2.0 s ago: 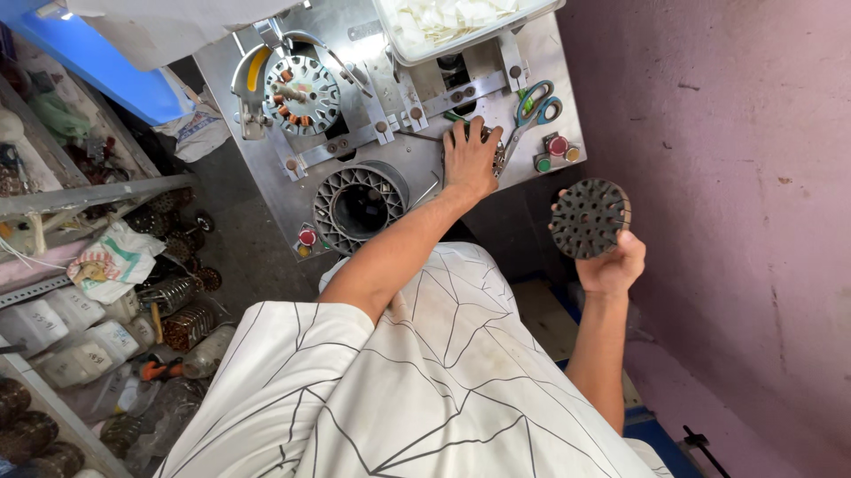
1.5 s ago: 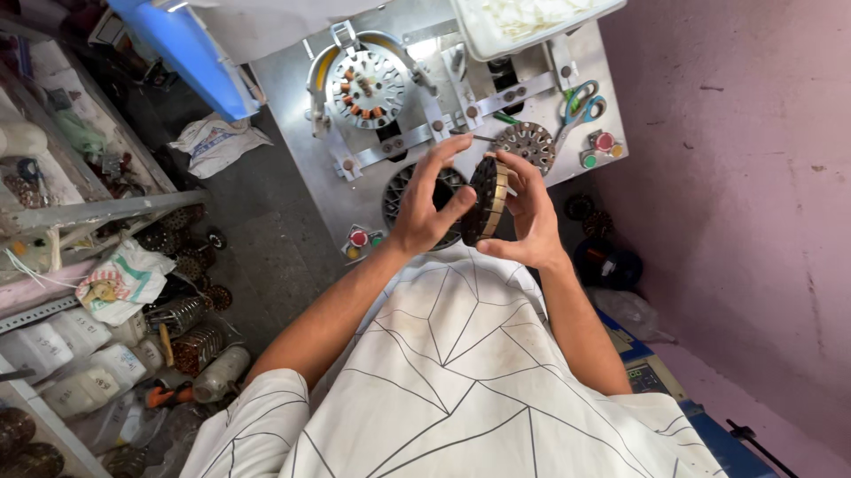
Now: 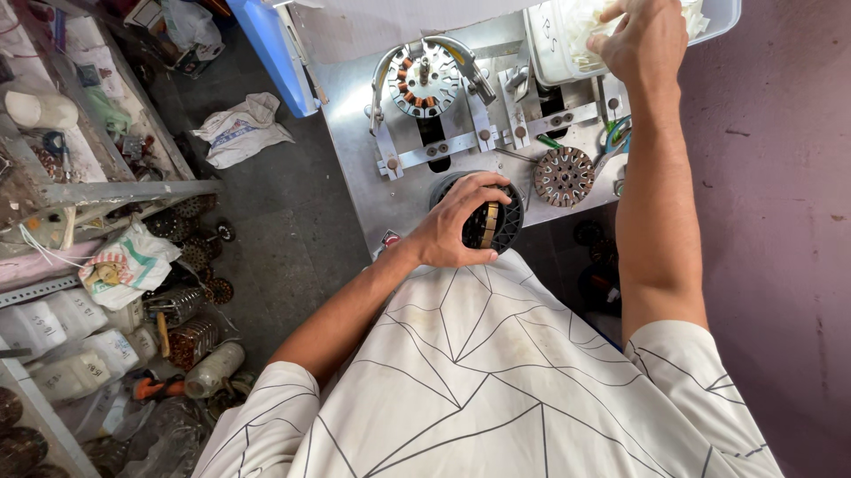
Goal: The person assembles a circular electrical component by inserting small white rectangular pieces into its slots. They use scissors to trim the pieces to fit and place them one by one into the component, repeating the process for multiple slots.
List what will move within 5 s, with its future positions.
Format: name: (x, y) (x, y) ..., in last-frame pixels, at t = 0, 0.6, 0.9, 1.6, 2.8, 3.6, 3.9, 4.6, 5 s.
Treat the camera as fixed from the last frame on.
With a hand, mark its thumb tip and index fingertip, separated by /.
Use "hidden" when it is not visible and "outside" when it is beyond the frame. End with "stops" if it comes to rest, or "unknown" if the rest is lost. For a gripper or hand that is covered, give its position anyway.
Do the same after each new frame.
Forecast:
dark slotted stator core: (487, 224) (476, 220) (474, 219) (472, 218) (471, 212) (482, 217) (481, 219) (483, 261) (485, 242)
small white insulation piece: hidden hidden hidden (506, 214) (483, 214) (490, 212) (487, 214) hidden hidden
left hand: (493, 257)/(507, 200) (489, 235)/(508, 210) (496, 230)/(509, 206) (500, 216)/(498, 210) (474, 232)/(477, 178) (475, 211)/(471, 215) (468, 222)/(460, 206) unknown
right hand: (594, 39)/(609, 20) outside (640, 9)/(630, 18) (511, 219)/(512, 215) (490, 220)/(492, 208) (499, 214)/(499, 205) (498, 215)/(497, 205) (503, 256)/(502, 245) (499, 241)/(498, 230)

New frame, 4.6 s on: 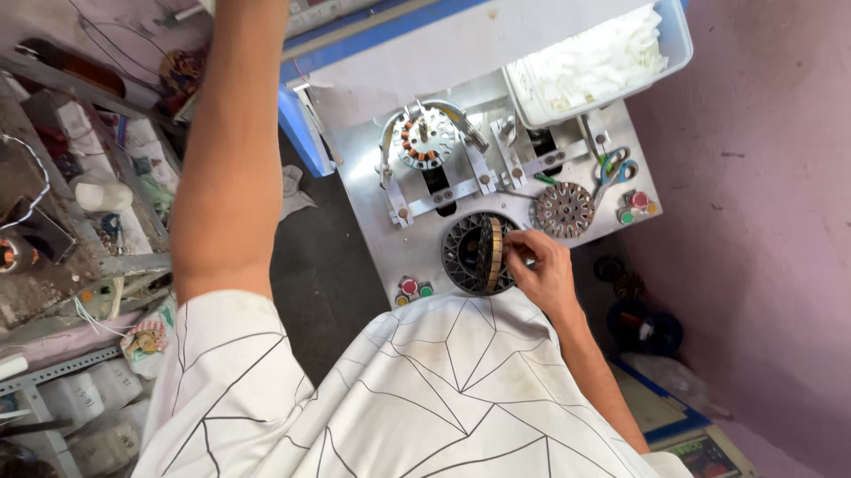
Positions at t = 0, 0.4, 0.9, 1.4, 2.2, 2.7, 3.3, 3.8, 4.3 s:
dark slotted stator core: (491, 254) (489, 235) (482, 212) (483, 207) (488, 201) (486, 200) (487, 201) stops
right hand: (510, 246)/(507, 235) (503, 232)/(500, 221) (501, 214)/(496, 204) (498, 216)/(500, 199) (499, 214)/(500, 210) (498, 212)/(497, 207) (496, 206)/(498, 205) (571, 99)/(575, 96) (571, 10)/(575, 7)

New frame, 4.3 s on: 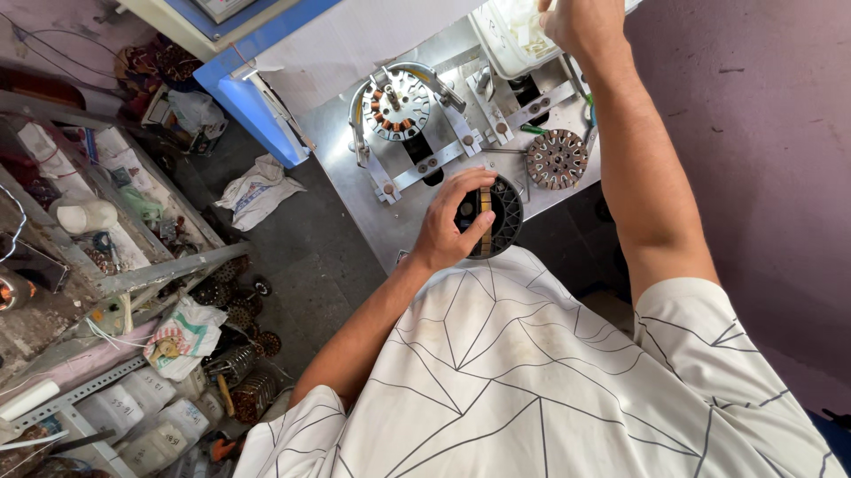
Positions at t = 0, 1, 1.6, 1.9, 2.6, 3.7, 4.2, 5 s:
small white insulation piece: hidden (506, 199) (510, 199) (508, 210) (493, 212) (490, 212) (485, 214) (495, 231)
left hand: (490, 216)/(489, 184) (503, 197)/(499, 192) (505, 200)/(501, 194) (499, 211)/(500, 208) (497, 262)/(490, 174) (491, 235)/(480, 211) (472, 219)/(476, 205) (465, 229)/(474, 208)
right hand: (544, 17)/(548, 14) (514, 202)/(513, 198) (517, 203)/(518, 199) (509, 211)/(514, 206) (498, 216)/(500, 204) (497, 217)/(497, 209) (493, 218)/(492, 210) (504, 223)/(501, 219)

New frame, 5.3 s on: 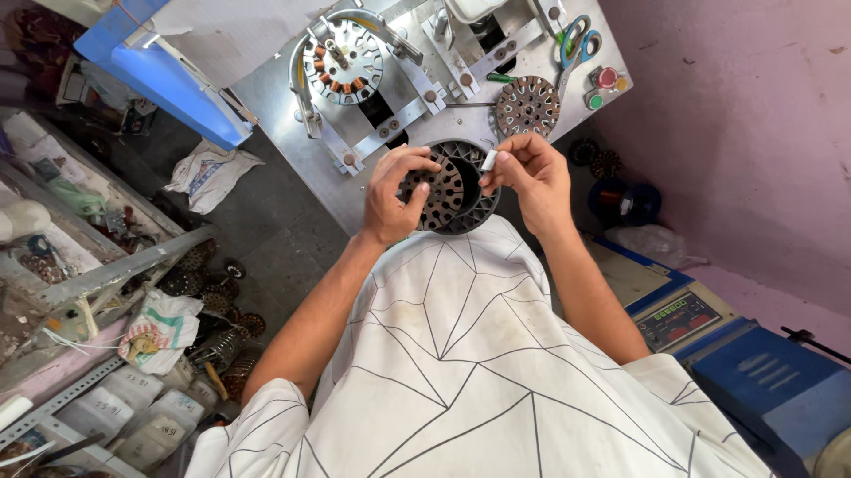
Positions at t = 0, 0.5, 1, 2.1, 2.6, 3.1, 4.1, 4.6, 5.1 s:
dark slotted stator core: (437, 190) (431, 158) stops
blue-handled scissors: (569, 60) (569, 60) (569, 60) (574, 58) (613, 60) (483, 163) (462, 143) (466, 141) (471, 150)
small white insulation piece: (488, 161) (475, 166) (481, 169) (439, 113) (404, 113) (430, 98) (425, 67) stops
left hand: (423, 183)/(429, 166) (469, 169)/(468, 161) (471, 167)/(476, 156) (435, 111)/(437, 100) (407, 118)/(404, 103) (428, 101)/(424, 92) (426, 69)/(418, 62) stops
right hand: (500, 155)/(498, 156) (482, 165)/(483, 159) (494, 177)/(491, 165) (602, 41)/(584, 28) (604, 119)/(614, 95) (485, 232)/(480, 220) (464, 218)/(463, 201) (470, 220)/(470, 208) (477, 223)/(480, 215)

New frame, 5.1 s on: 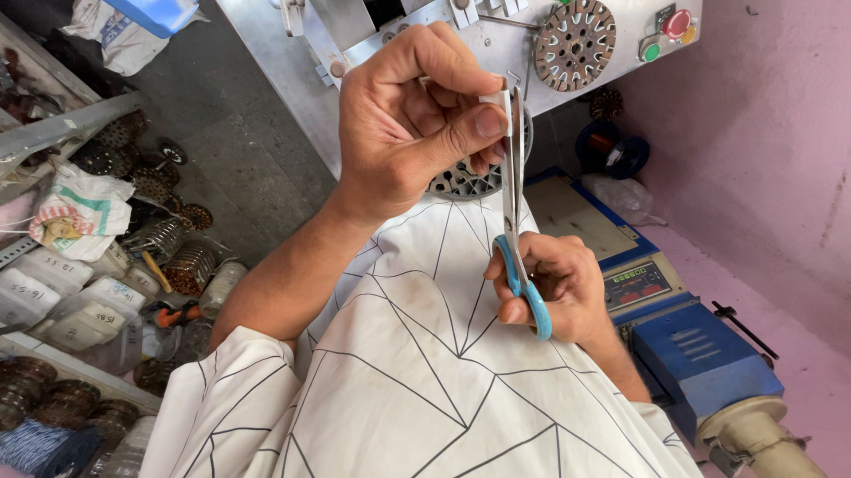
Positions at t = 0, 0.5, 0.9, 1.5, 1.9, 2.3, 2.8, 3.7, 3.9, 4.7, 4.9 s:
blue-handled scissors: (513, 223) (514, 221) (511, 213) (520, 218) (517, 215) (518, 214) (519, 212) (566, 207) (543, 214) (535, 207) (534, 207)
small white insulation piece: (497, 109) (491, 107) (484, 95) (494, 102) (498, 110) (501, 109) (504, 113) (524, 102) (531, 106) (536, 94) (536, 93)
left hand: (492, 113)/(479, 104) (490, 109)/(480, 98) (479, 101)/(477, 84) (492, 114)/(480, 98) (495, 117)/(485, 95) (498, 113)/(487, 95) (501, 116)/(492, 97) (521, 112)/(519, 91) (522, 115)/(523, 83) (528, 104)/(530, 81) (531, 101)/(529, 81)
right hand: (498, 314)/(495, 277) (494, 310)/(498, 278) (487, 301)/(496, 268) (507, 312)/(498, 266) (501, 305)/(503, 268) (500, 303)/(505, 265) (498, 296)/(505, 263) (558, 307)/(526, 243) (541, 311)/(516, 256) (515, 292)/(510, 251) (512, 289)/(510, 251)

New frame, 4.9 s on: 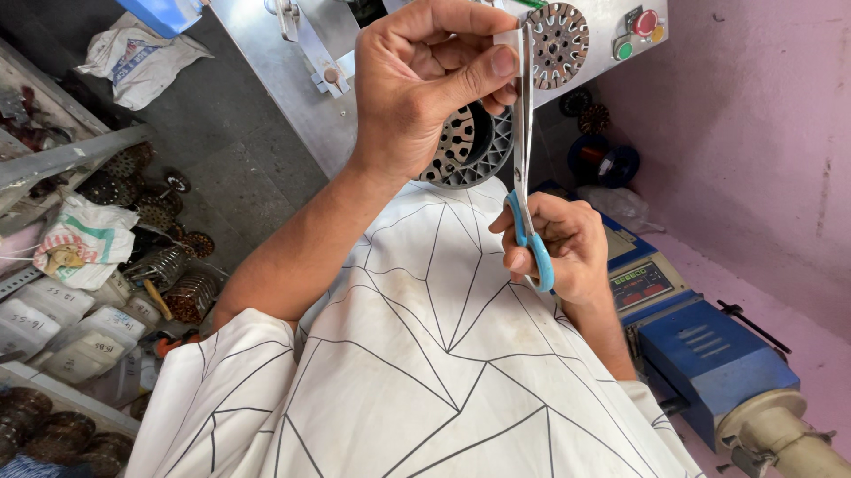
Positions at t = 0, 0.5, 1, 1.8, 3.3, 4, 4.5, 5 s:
blue-handled scissors: (521, 179) (525, 182) (522, 182) (520, 183) (633, 69) stops
small white insulation piece: (508, 48) (512, 52) (508, 52) (499, 56) (535, 97) (500, 170) (493, 174) (490, 167)
left hand: (503, 56)/(501, 39) (507, 59)/(505, 38) (503, 59)/(501, 44) (497, 63)/(496, 42) (523, 100)/(516, 87) (493, 182)/(484, 171) (484, 179)/(483, 170) (481, 170)/(476, 165)
right hand: (504, 257)/(502, 226) (508, 263)/(504, 229) (508, 264)/(504, 228) (503, 263)/(505, 236) (538, 93)/(559, 76) (498, 172)/(504, 168) (496, 176)/(508, 172) (497, 168)/(505, 164)

